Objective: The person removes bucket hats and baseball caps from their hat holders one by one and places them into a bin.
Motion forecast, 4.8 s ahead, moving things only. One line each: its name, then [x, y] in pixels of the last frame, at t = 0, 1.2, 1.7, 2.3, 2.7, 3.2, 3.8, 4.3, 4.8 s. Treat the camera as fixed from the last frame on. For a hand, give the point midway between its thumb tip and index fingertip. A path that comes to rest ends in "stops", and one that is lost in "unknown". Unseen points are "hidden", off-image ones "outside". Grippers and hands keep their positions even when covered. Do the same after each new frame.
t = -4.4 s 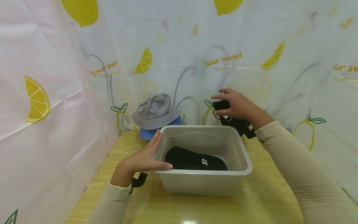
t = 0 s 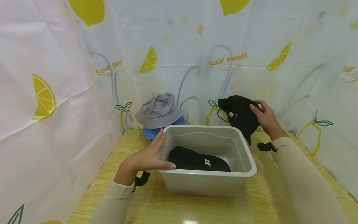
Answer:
black baseball cap with strap buckle: [239, 114] [242, 108] [244, 104] [249, 96] [250, 89] [250, 83] [244, 87] [237, 93] [222, 111]
right hand: [248, 103] [250, 94] [252, 90] [259, 80] [260, 74] [261, 66] [255, 67] [247, 72] [225, 91]

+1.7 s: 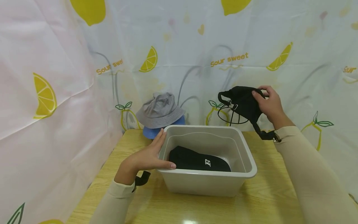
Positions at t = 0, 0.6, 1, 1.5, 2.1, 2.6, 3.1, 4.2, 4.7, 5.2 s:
black baseball cap with strap buckle: [245, 104] [249, 96] [251, 89] [250, 83] [245, 87] [238, 93] [222, 111] [205, 129] [201, 141] [197, 147]
right hand: [252, 90] [260, 81] [261, 74] [262, 66] [256, 68] [248, 72] [226, 91] [203, 109] [199, 121] [196, 127]

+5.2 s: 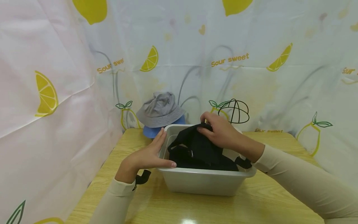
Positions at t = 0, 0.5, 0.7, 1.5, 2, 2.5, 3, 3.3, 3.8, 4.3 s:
black baseball cap with strap buckle: [197, 146] [194, 151] [193, 152] [188, 155] [187, 156] [187, 157] [183, 157] [181, 157] stops
right hand: [196, 127] [193, 133] [192, 136] [189, 152] [186, 158] [183, 162] [181, 165] [180, 166] stops

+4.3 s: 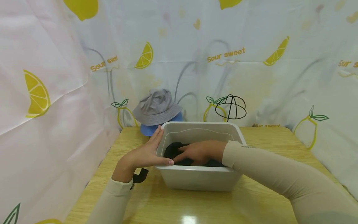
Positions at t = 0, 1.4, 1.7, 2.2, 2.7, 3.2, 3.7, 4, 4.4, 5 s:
black baseball cap with strap buckle: [178, 153] [189, 153] stops
right hand: [177, 166] [188, 138] [201, 129] [219, 124] [229, 128] [231, 137] [235, 146] [233, 145] [231, 145] [232, 148]

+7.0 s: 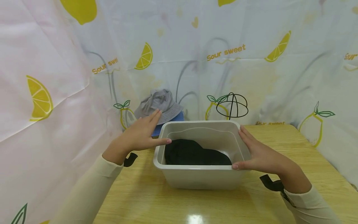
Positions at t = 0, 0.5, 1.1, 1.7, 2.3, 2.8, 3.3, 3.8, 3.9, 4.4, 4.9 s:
left hand: [163, 126] [159, 115] [160, 108] unknown

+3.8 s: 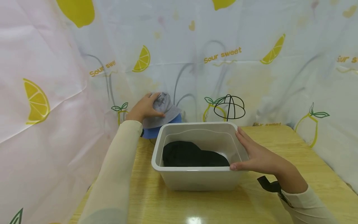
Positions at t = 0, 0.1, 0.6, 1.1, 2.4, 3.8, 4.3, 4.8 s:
grey bucket hat: [160, 110] [160, 110] [160, 111] [160, 107] [160, 93] [185, 103] [194, 115] [197, 125]
left hand: [159, 104] [159, 104] [156, 104] [154, 98] [152, 83] [176, 93] [186, 105] [191, 114]

